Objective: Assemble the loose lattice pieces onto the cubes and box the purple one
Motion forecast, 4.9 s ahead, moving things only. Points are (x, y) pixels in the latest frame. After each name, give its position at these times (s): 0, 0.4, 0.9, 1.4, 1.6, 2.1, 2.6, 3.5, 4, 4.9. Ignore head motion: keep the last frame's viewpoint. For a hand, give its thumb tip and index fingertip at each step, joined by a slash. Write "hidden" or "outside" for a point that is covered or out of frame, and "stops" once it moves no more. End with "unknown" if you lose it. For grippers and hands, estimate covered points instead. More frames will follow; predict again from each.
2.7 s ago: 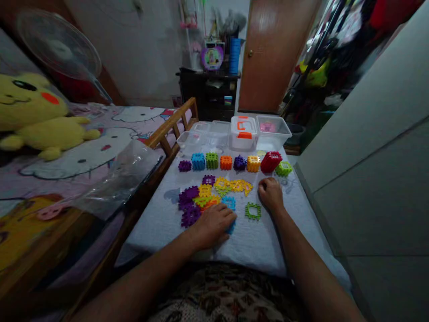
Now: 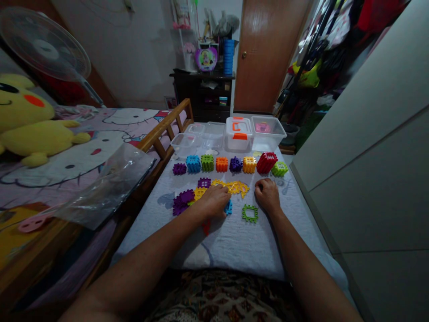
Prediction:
blue square lattice piece: (229, 207) (229, 209) (212, 180) (193, 157) stops
yellow triangle pieces: (243, 190) (243, 190) (243, 190) (243, 190) (243, 190) (243, 190) (243, 190) (243, 190) (243, 190) (254, 184)
lime green triangle piece: (219, 194) (219, 194) (219, 194) (219, 194) (219, 194) (219, 194) (219, 194) (227, 194) (236, 206) (239, 207)
left hand: (225, 213)/(227, 205) (225, 213)/(227, 206) (211, 190)/(214, 176) (190, 163)/(192, 156) (191, 163)/(194, 155) (190, 163)/(196, 155) (193, 181)/(199, 174) (227, 205)/(229, 194) (230, 218)/(238, 208) (222, 215)/(229, 208)
right hand: (258, 186)/(255, 187) (258, 186)/(255, 187) (257, 187)/(255, 187) (258, 187)/(255, 187) (258, 187)/(255, 187) (257, 187)/(255, 187) (258, 187)/(255, 187) (258, 186)/(255, 187) (258, 186)/(255, 187) (256, 192)/(252, 178)

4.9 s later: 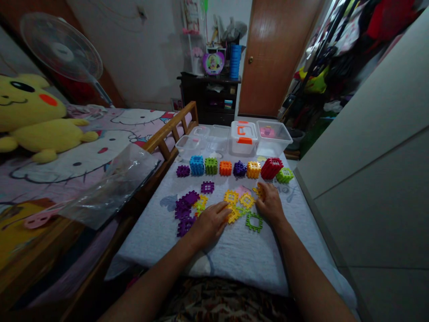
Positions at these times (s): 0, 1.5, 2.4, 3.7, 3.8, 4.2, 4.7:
yellow square frame piece: (231, 197) (231, 197) (231, 196) (248, 200) stops
left hand: (225, 221)/(232, 214) (195, 197)/(195, 192) stops
right hand: (260, 199)/(256, 184) (247, 201)/(247, 200) (237, 199)/(231, 190) (249, 206)/(245, 192) (248, 206)/(243, 193) (249, 208)/(245, 196) (250, 208)/(246, 197)

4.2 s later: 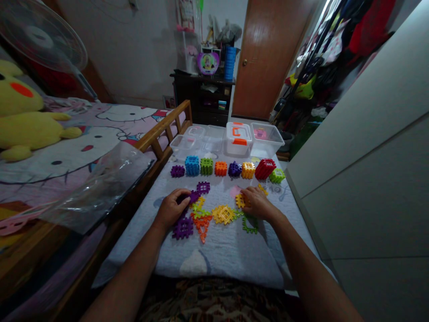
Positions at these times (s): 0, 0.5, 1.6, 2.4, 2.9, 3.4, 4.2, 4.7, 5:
yellow square frame piece: (241, 200) (241, 200) (249, 163) stops
yellow square frame piece: (241, 202) (241, 202) (249, 164) (248, 166) hidden hidden hidden hidden hidden
yellow square lattice piece: (224, 214) (224, 214) (224, 214) (224, 214) (224, 214) (221, 211) (240, 196) stops
solid yellow square piece: (220, 214) (220, 214) (220, 214) (220, 214) (220, 214) (220, 214) (220, 214) (216, 211) (234, 196)
right hand: (244, 208)/(240, 195) (245, 208)/(241, 197) (253, 170)/(247, 162) (252, 170)/(246, 163) (241, 194)/(237, 183) (225, 217)/(224, 205) (241, 197)/(242, 185) (223, 215)/(218, 212) (239, 196)/(235, 191)

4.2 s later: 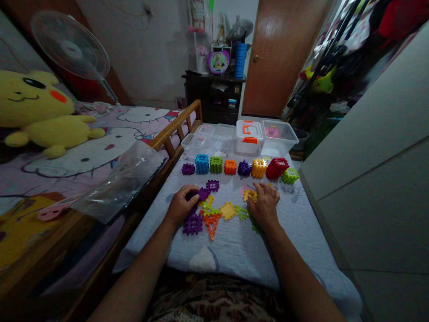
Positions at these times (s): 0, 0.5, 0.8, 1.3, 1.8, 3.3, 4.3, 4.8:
yellow square lattice piece: (250, 195) (251, 193) (250, 195) (249, 196) (251, 197) (253, 188) (259, 161) (259, 162)
solid yellow square piece: (228, 210) (225, 209) (243, 195) (249, 196) (250, 196) (252, 188) (259, 160) (259, 161)
purple gear piece: (202, 193) (203, 193) (203, 193) (203, 193) (203, 194) (215, 193) stops
solid purple square piece: hidden hidden hidden hidden hidden (189, 206) (208, 202) (208, 203)
stack of purple gears: (192, 224) (192, 224) (192, 224) (192, 224) (192, 224) (194, 223) (214, 218) (214, 220)
orange triangle pieces: (212, 224) (212, 224) (212, 224) (212, 224) (212, 224) (212, 224) (224, 223) (224, 222)
yellow square lattice piece: (208, 201) (208, 201) (208, 201) (208, 201) (208, 201) (208, 201) (224, 196) (224, 195)
lime green triangle piece: (210, 210) (210, 210) (210, 210) (210, 210) (210, 210) (210, 210) (232, 204) (232, 204)
left hand: (198, 195)/(199, 192) (198, 196)/(200, 192) (199, 197)/(201, 192) (199, 196)/(201, 192) (199, 196)/(200, 192) (189, 230)/(190, 194) (206, 202)/(206, 193) (206, 207)/(206, 196)
right hand: (251, 197)/(252, 185) (232, 214)/(227, 211) (249, 196)/(245, 191) (255, 195)/(252, 192) (253, 205)/(252, 192) (252, 194)/(253, 185) (263, 167)/(259, 160) (263, 167)/(261, 160)

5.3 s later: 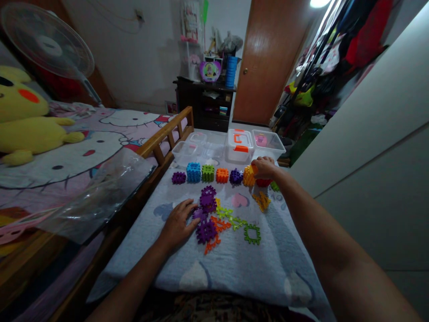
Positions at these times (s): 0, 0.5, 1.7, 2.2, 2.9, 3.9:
purple gear piece: (207, 202) (207, 202) (207, 202) (208, 204) (186, 197) (186, 198)
left hand: (198, 218)/(198, 207) (198, 218)/(198, 207) (198, 218)/(199, 208) (209, 214)/(211, 200) (187, 197)/(189, 188) (182, 208)/(186, 194)
right hand: (256, 176)/(252, 168) (254, 175)/(249, 168) (247, 209)/(242, 206) stops

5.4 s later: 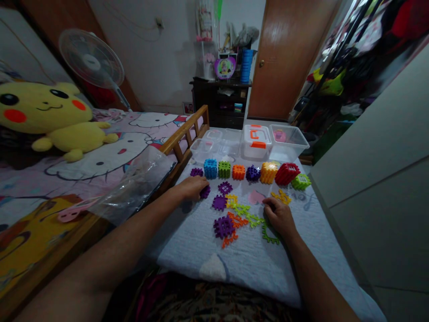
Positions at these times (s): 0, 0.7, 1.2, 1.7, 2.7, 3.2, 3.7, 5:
purple square lattice piece: (225, 188) (225, 188) (225, 188) (225, 188) (226, 187) (226, 185) (207, 203) (209, 212)
solid purple square piece: (219, 203) (219, 203) (219, 203) (219, 203) (219, 203) (219, 203) (219, 203) (209, 216)

